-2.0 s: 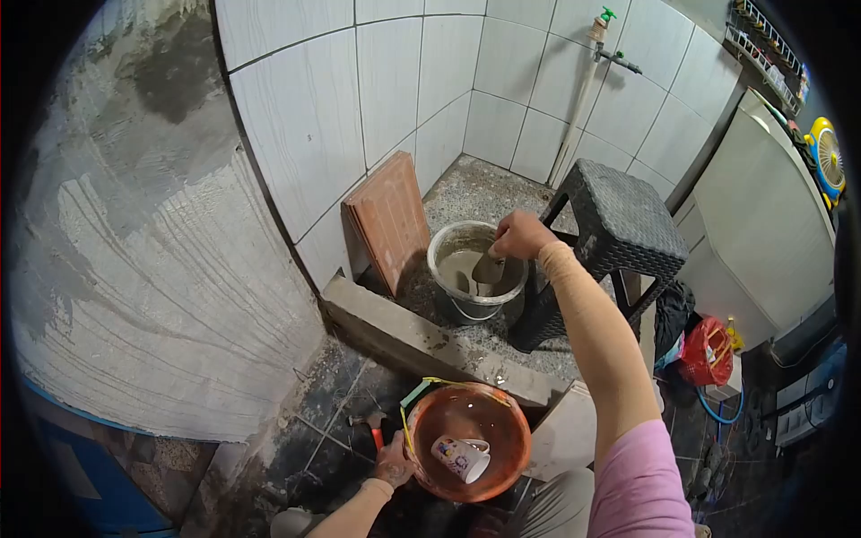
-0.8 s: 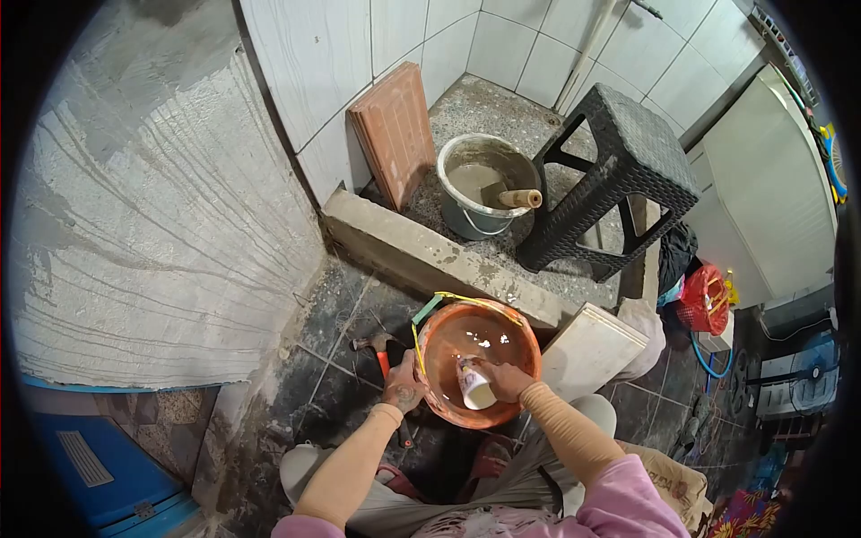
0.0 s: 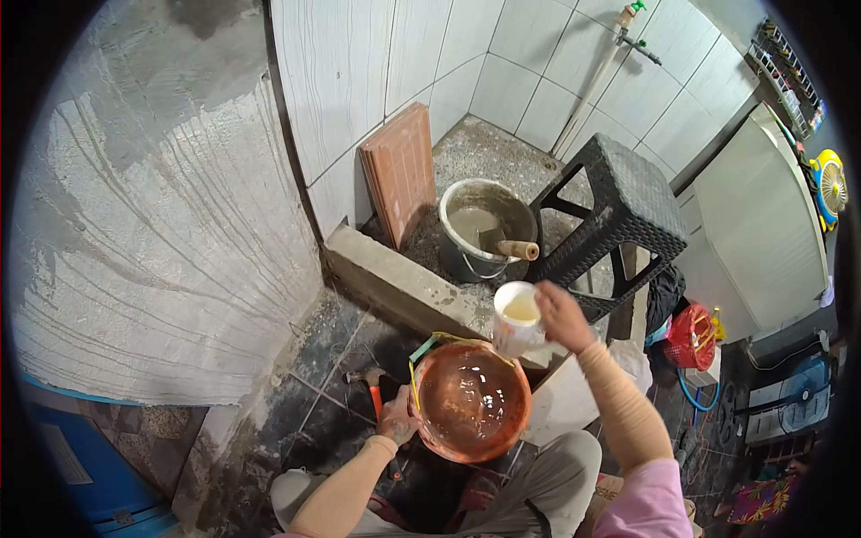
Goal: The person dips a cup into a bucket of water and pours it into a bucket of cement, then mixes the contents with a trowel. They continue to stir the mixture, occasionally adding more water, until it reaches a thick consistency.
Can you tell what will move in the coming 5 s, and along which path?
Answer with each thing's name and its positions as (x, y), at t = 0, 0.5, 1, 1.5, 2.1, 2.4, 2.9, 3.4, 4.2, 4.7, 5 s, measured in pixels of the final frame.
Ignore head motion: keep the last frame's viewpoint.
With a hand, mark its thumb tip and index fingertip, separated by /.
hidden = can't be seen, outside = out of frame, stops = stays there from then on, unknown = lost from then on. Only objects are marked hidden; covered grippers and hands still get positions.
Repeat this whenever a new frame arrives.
grey cement bucket: (486, 229) (486, 229) (486, 229) (486, 229) (486, 229) (486, 229) (493, 226) (480, 234) (366, 401) (349, 492) (340, 505)
white patterned cup: (518, 315) (547, 233) (550, 225) (496, 361) (456, 394) stops
left hand: (418, 418)/(410, 394) (417, 413)/(411, 394) (416, 410)/(410, 391) (414, 410)/(411, 396) (419, 413)/(412, 397) (421, 408)/(414, 397) (419, 407)/(413, 397) (415, 410)/(409, 384) (279, 474)/(277, 465) (272, 483)/(301, 482) (310, 496)/(311, 501)
right hand: (540, 297)/(537, 294) (558, 199)/(560, 204) (560, 189)/(561, 196) (526, 353)/(525, 336) (517, 287)/(511, 283) (517, 270)/(513, 266) (527, 220)/(526, 223) (499, 177)/(497, 180) (401, 387)/(417, 377) (334, 520)/(341, 511) outside/(340, 533)

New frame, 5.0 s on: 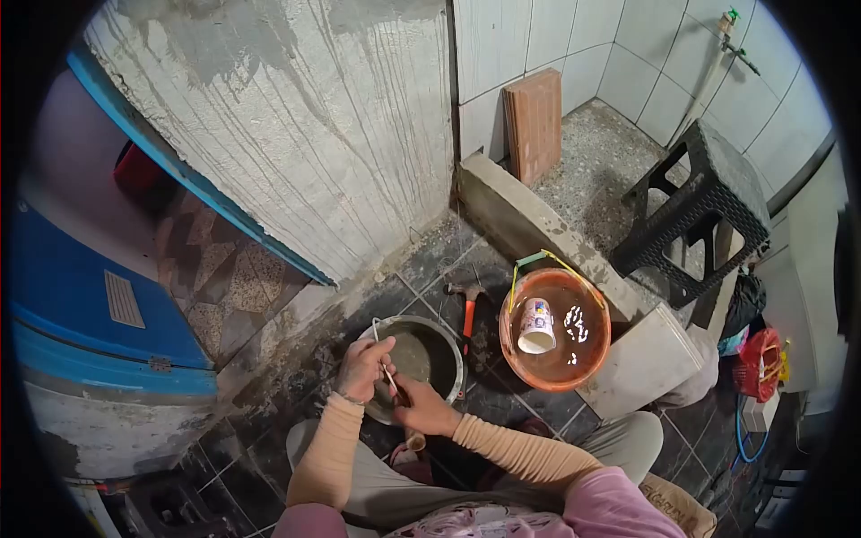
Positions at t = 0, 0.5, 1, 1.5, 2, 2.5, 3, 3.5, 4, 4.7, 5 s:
grey cement bucket: (410, 367) (395, 352) (385, 348) (402, 353) (392, 355) stops
wooden-handled trowel: (413, 436) (413, 436) (413, 436) (413, 436) (413, 436) (414, 345) (402, 359) (401, 361) (387, 362) (378, 352) (371, 359)
hammer with red and black handle: (468, 317) (468, 318) (486, 345) (459, 351) stops
left hand: (389, 341)/(386, 349) (359, 329)/(356, 326) (384, 344)/(387, 328) (413, 314)/(414, 299) (363, 311)/(359, 302) (351, 333)/(336, 316) (355, 327)/(350, 318) (347, 321)/(350, 330) (344, 367)/(346, 361) (343, 366)/(346, 356) (342, 368)/(350, 347)
right hand: (396, 408)/(396, 397) (466, 363)/(465, 351) (488, 397)/(482, 386) (444, 386)/(458, 382) (445, 331)/(444, 326) (422, 340)/(426, 333) (427, 378)/(428, 375) (418, 375)/(425, 376) (406, 381)/(411, 381) (404, 371)/(407, 368) (392, 375)/(399, 374)

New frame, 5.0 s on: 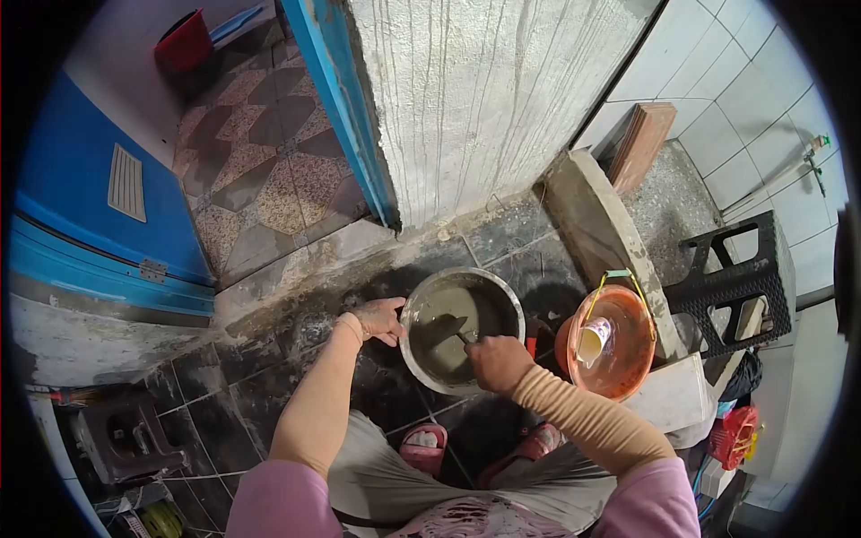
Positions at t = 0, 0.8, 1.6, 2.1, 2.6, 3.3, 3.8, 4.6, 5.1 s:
wooden-handled trowel: (457, 335) (464, 325) (472, 318) (450, 325) (480, 342) (495, 342) (497, 354) (500, 341) (488, 349)
left hand: (404, 333)/(412, 308) (413, 332)/(427, 308) (418, 330)/(432, 305) (415, 327)/(429, 302) (419, 320)/(436, 296) (413, 312)/(433, 281) (417, 312)/(436, 284) (414, 318)/(435, 291) (418, 311)/(439, 293)
right hand: (478, 358)/(482, 358) (480, 355)/(484, 353) (490, 332)/(492, 331) (474, 344)/(476, 343) (514, 361)/(519, 359) (525, 362)/(525, 359) (522, 364)/(521, 360) (526, 363)/(528, 361) (516, 362)/(519, 361)

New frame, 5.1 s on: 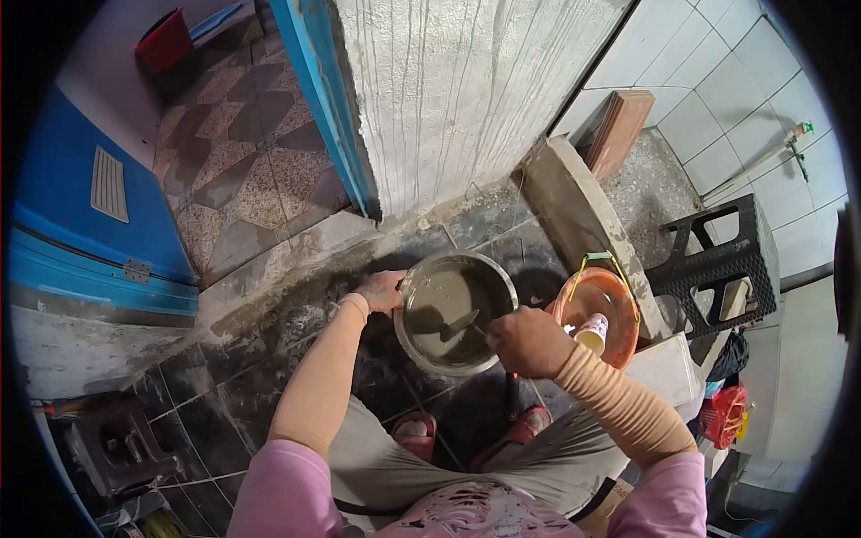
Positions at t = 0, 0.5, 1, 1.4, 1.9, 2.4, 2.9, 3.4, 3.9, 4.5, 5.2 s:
wooden-handled trowel: (472, 325) (472, 324) (463, 318) (451, 332) (461, 319) (461, 338) (486, 322) (473, 298) (471, 305) (475, 295) (479, 300)
right hand: (502, 342)/(504, 341) (492, 339)/(496, 341) (479, 335)/(481, 332) (470, 359)/(468, 351) (474, 341)/(481, 341) (488, 368)/(483, 358) (511, 346)/(515, 347) (490, 312)/(492, 308) (490, 324)/(491, 321) (484, 325)/(483, 319) (492, 323)/(490, 316)

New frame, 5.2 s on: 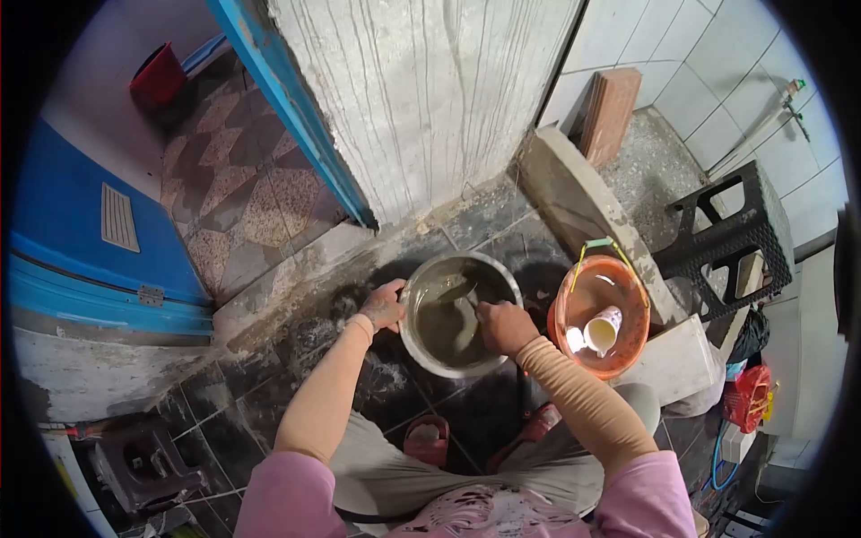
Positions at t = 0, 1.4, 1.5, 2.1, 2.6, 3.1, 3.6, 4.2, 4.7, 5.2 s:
grey cement bucket: (460, 315) (467, 330) (467, 337) (472, 321) (471, 324) (477, 338) (475, 344) (455, 325) (462, 328) (458, 313)
wooden-handled trowel: (474, 299) (485, 320) (486, 323) (467, 323) (487, 307) (485, 323) (488, 349) (457, 304) (477, 334) (470, 307)
left hand: (407, 312)/(413, 287) (412, 328)/(414, 313) (412, 333)/(415, 317) (432, 362)/(429, 351) (418, 304)/(423, 305) (419, 312)/(417, 311) (426, 309)/(423, 310) (395, 308)/(395, 309) (402, 335)/(403, 335) (400, 304)/(398, 301)
right hand: (489, 321)/(487, 314) (499, 349)/(504, 346) (501, 354)/(505, 351) (482, 356)/(478, 344) (505, 331)/(508, 329) (497, 351)/(502, 343) (505, 386)/(508, 376) (473, 302)/(475, 293) (500, 362)/(503, 354) (482, 316)/(490, 320)

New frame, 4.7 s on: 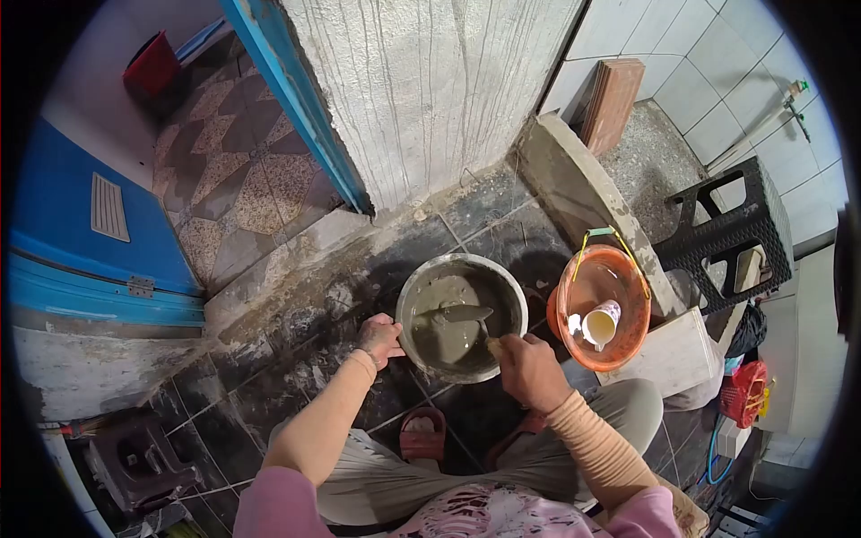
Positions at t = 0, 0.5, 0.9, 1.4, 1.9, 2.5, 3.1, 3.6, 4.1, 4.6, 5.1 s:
grey cement bucket: (461, 317) (458, 301) (460, 299) (471, 316) (470, 308) stops
wooden-handled trowel: (480, 323) (471, 294) (475, 282) (490, 298) (478, 286) (487, 303) (491, 283) (488, 308) (491, 314) (505, 273) (487, 299)
left hand: (399, 325)/(400, 324) (397, 292)/(395, 289) (400, 293)/(400, 290) (416, 296)/(413, 291) (429, 275)/(424, 269) (423, 294)/(413, 294) (420, 288)/(418, 283) (423, 281)/(417, 278) (421, 280)/(419, 279) (415, 274)/(411, 271) (413, 313)/(415, 312)
right hand: (504, 352)/(507, 344) (485, 304)/(492, 309) (490, 305)/(495, 305) (508, 330)/(511, 322) (496, 321)/(498, 310) (523, 335)/(520, 324) (506, 295)/(507, 293) (505, 323)/(509, 322) (505, 345)/(516, 330) (529, 299)/(529, 298) (500, 339)/(501, 324)

